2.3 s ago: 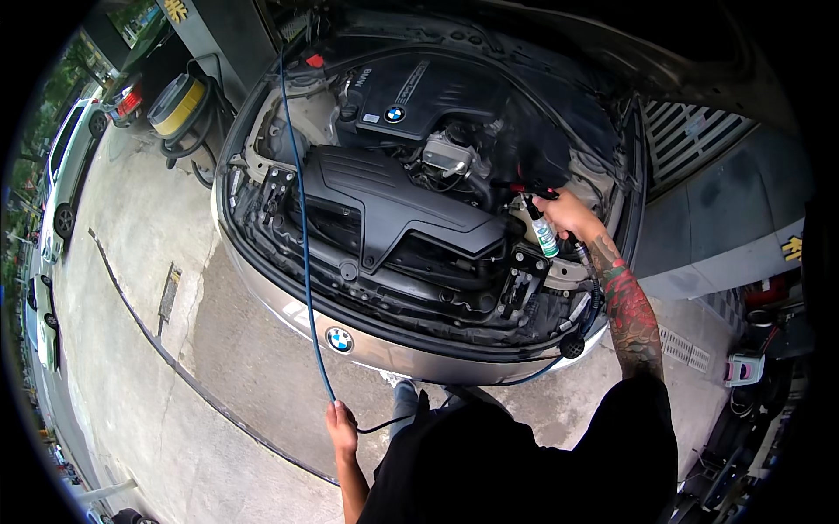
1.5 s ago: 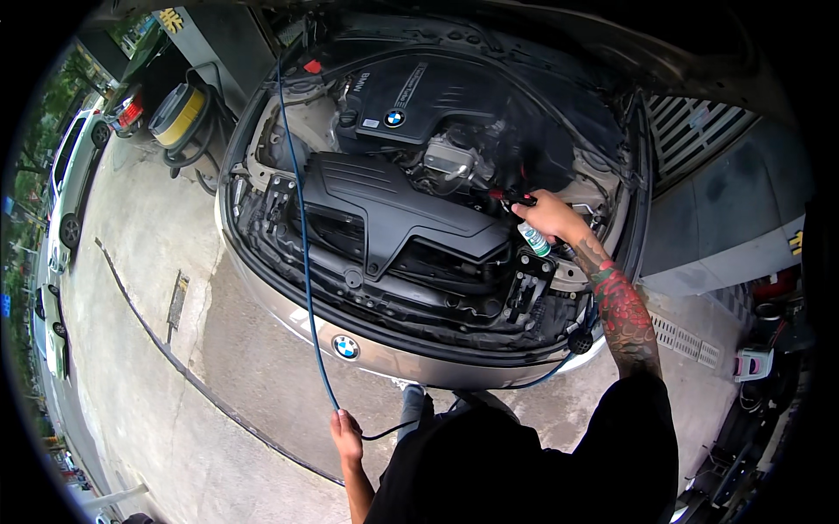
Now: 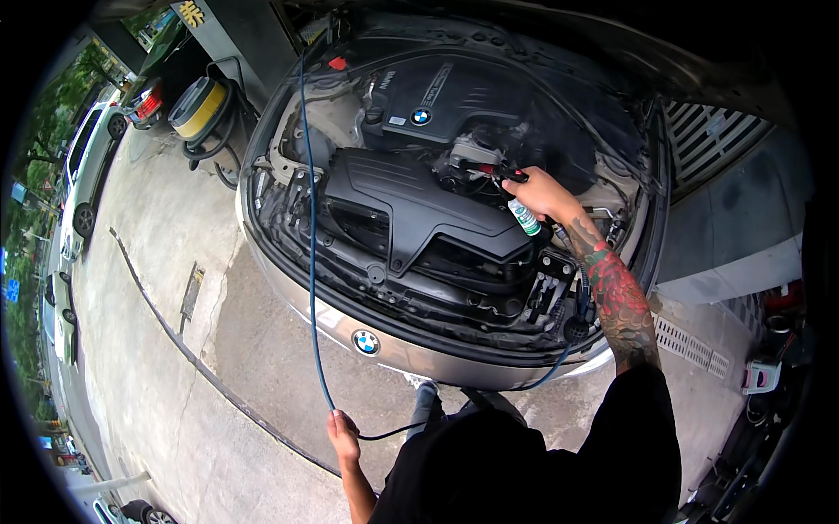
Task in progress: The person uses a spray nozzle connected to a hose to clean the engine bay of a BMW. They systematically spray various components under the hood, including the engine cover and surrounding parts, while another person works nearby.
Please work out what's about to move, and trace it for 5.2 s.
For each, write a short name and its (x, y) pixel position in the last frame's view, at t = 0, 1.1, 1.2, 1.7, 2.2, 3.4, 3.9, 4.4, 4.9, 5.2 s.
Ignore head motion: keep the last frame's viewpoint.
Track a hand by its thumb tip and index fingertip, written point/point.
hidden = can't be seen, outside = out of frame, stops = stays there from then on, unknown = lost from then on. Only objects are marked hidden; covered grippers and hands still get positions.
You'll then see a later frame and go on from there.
spray gun with small bottle: (509, 183) (418, 176) (410, 171) (376, 165) (346, 149) (332, 114) (323, 141) (318, 151) (319, 154) (327, 133)
blue air hose: (326, 394) (214, 343) (207, 340) (188, 316) (196, 280) (195, 253) (198, 254) (203, 254) stops
left hand: (335, 410)/(344, 422) (218, 357)/(224, 367) (210, 352)/(216, 363) (189, 328)/(192, 337) (195, 291)/(197, 298) (193, 262)/(192, 269) (196, 263)/(195, 270) (201, 263)/(200, 269) stops
right hand: (506, 184)/(517, 198) (410, 173)/(427, 189) (405, 168)/(422, 185) (369, 163)/(386, 172) (337, 149)/(355, 157) (326, 112)/(336, 122) (317, 138)/(327, 147) (313, 150)/(320, 162) (313, 154)/(320, 169) (321, 131)/(331, 144)

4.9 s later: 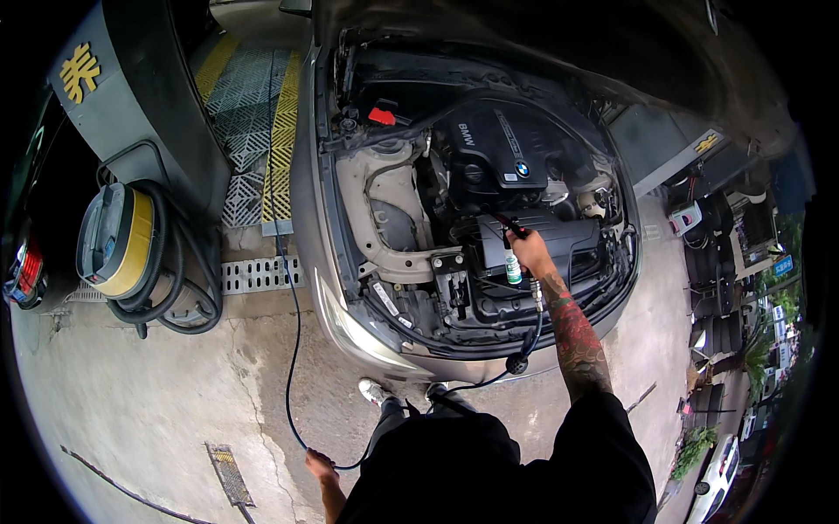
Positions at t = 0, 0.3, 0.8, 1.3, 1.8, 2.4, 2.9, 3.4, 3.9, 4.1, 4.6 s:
spray gun with small bottle: (509, 231) (517, 207) (513, 182) (518, 153) (513, 144) (533, 127) (554, 128) (583, 143) (587, 154) (572, 150) (564, 165)
blue air hose: (298, 436) (298, 438) (306, 443) (309, 444) (314, 442) (335, 441) stops
left hand: (306, 448)/(315, 457) (308, 449)/(317, 458) (316, 454)/(325, 461) (319, 455)/(328, 461) (323, 454)/(332, 460) (345, 448)/(352, 452) (353, 444)/(352, 445) (354, 441)/(360, 441) (354, 445)/(360, 450) stops
right hand: (509, 232)/(513, 244) (515, 206)/(520, 217) (512, 182)/(519, 199) (519, 147)/(527, 167) (515, 139)/(522, 157) (538, 120)/(543, 132) (559, 125)/(562, 135) (589, 141)/(590, 152) (594, 152)/(595, 164) (579, 147)/(583, 159) (570, 164)/(574, 175)

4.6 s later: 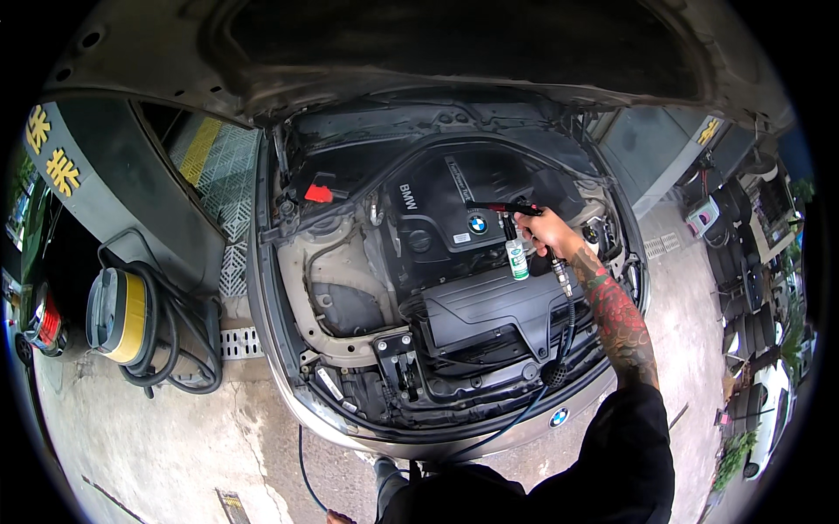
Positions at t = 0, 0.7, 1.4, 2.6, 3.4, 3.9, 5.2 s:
spray gun with small bottle: (509, 219) (539, 246) (539, 258) (529, 231) (505, 225) (511, 216) (540, 277)
right hand: (517, 216)/(525, 229) (551, 249)/(556, 261) (548, 256)/(554, 270) (536, 231)/(538, 246) (510, 220)/(513, 236) (516, 213)/(517, 228) (547, 283)/(548, 298)

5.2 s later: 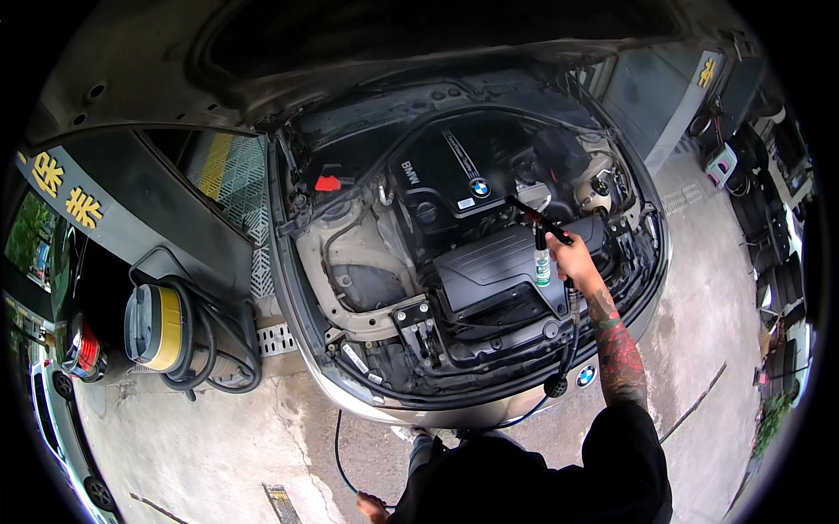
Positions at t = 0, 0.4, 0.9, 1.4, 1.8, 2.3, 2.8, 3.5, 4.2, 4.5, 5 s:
spray gun with small bottle: (540, 229) (534, 247) (547, 252) (498, 283) (549, 285) (607, 232) (590, 212) (601, 191) (605, 159) (599, 145) (590, 129)
blue air hose: (347, 481) (344, 479) (340, 476) (356, 481) (391, 503) outside outside (606, 479) (662, 376) (671, 348) (678, 350)
left hand: (360, 490)/(368, 490) (354, 488)/(362, 492) (350, 486)/(359, 492) (365, 492)/(376, 498) (402, 512)/(412, 518) outside outside (616, 480)/(623, 479) (669, 378)/(672, 376) (679, 350)/(682, 349) (686, 351)/(687, 348)
right hand: (548, 234)/(552, 249) (547, 252)/(550, 268) (555, 260)/(556, 276) (505, 294)/(507, 303) (554, 296)/(553, 305) (611, 237)/(610, 248) (594, 213)/(595, 225) (600, 188)/(607, 202) (606, 153)/(609, 161) (600, 140)/(604, 148) (591, 125)/(596, 134)

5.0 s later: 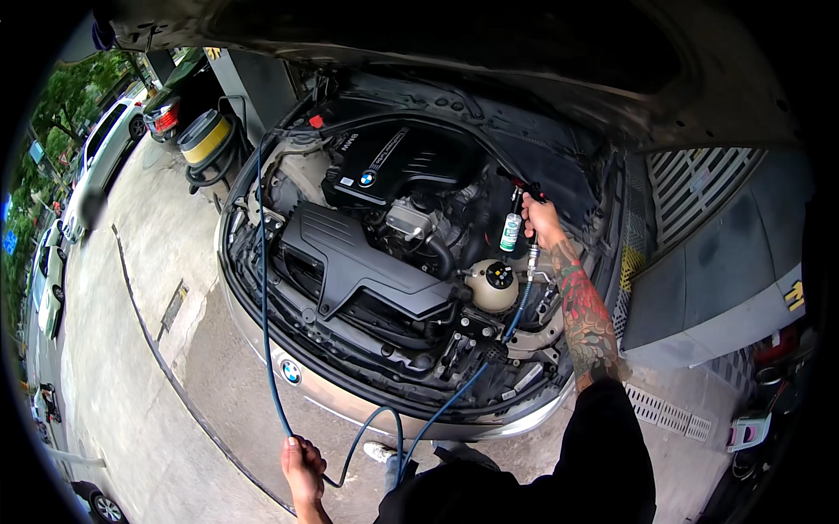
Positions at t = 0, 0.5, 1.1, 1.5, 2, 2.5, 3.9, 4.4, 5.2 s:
spray gun with small bottle: (518, 195) (508, 172) (469, 150) (439, 141) (485, 250) (476, 260) (513, 312) (530, 312) (514, 203)
blue air hose: (285, 422) (284, 427) (286, 437) (289, 439) (284, 432) (283, 434) (286, 433) (279, 434) (296, 445)
left hand: (290, 438)/(303, 448) (288, 443)/(302, 453) (292, 452)/(305, 466) (294, 456)/(308, 468) (290, 448)/(304, 458) (290, 449)/(301, 458) (292, 448)/(300, 457) (285, 449)/(293, 459) (299, 458)/(312, 466)
right hand: (526, 192)/(525, 206) (514, 165)/(515, 180) (474, 140)/(476, 155) (442, 132)/(446, 146) (494, 251)/(495, 264) (483, 268)/(481, 281) (513, 326)/(509, 334) (526, 328)/(522, 337) (511, 191)/(523, 202)

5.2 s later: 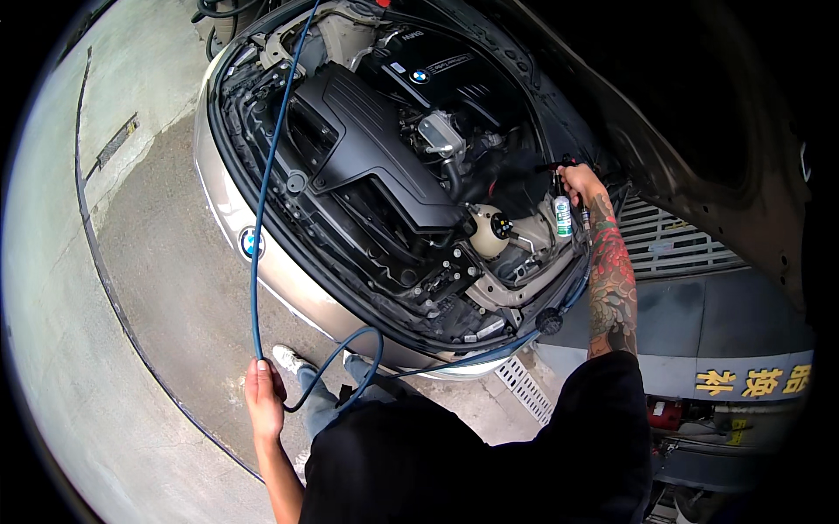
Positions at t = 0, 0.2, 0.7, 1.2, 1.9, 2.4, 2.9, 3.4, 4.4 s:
spray gun with small bottle: (557, 177) (566, 173) (557, 159) (549, 149) (550, 163) (565, 177) (582, 204) (570, 233) (577, 232)
blue air hose: (257, 342) (262, 341) (258, 341) (261, 344) (253, 342) (253, 344) (248, 339) (240, 336) (237, 336)
left hand: (260, 360)/(272, 373) (266, 359)/(278, 372) (262, 358)/(276, 373) (263, 360)/(279, 375) (257, 356)/(271, 371) (255, 358)/(270, 373) (250, 355)/(264, 371) (242, 353)/(256, 367) (240, 353)/(252, 367)
right hand: (561, 167)/(565, 181) (568, 159)/(573, 173) (559, 148)/(565, 161) (550, 140)/(557, 150) (555, 153)/(563, 162) (569, 167)/(577, 178) (589, 199)/(590, 212) (577, 236)/(575, 247) (585, 238)/(581, 249)

